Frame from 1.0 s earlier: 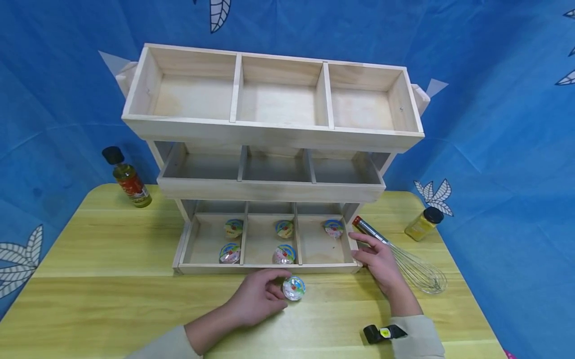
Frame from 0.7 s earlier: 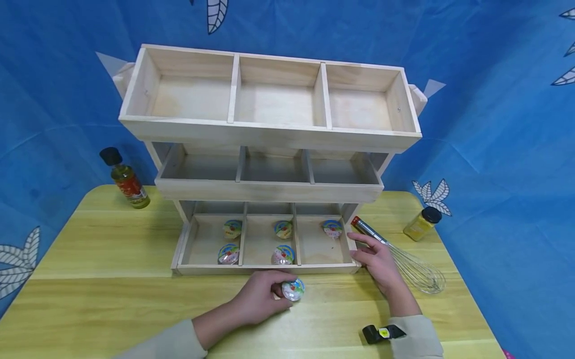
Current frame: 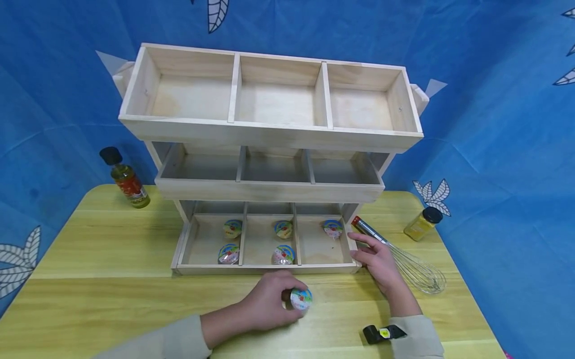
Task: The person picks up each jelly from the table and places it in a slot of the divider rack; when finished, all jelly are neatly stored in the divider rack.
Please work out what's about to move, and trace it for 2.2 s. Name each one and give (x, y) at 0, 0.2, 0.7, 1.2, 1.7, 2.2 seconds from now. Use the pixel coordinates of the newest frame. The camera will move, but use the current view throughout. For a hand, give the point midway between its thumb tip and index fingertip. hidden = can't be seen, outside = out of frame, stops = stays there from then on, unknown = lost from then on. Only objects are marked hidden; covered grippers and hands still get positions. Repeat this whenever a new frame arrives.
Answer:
jelly cup with colorful lid: (301, 298) (307, 295) (324, 256) (332, 245) (335, 249) (338, 254)
left hand: (306, 300) (312, 297) (329, 260) (338, 245) (342, 252) (340, 252)

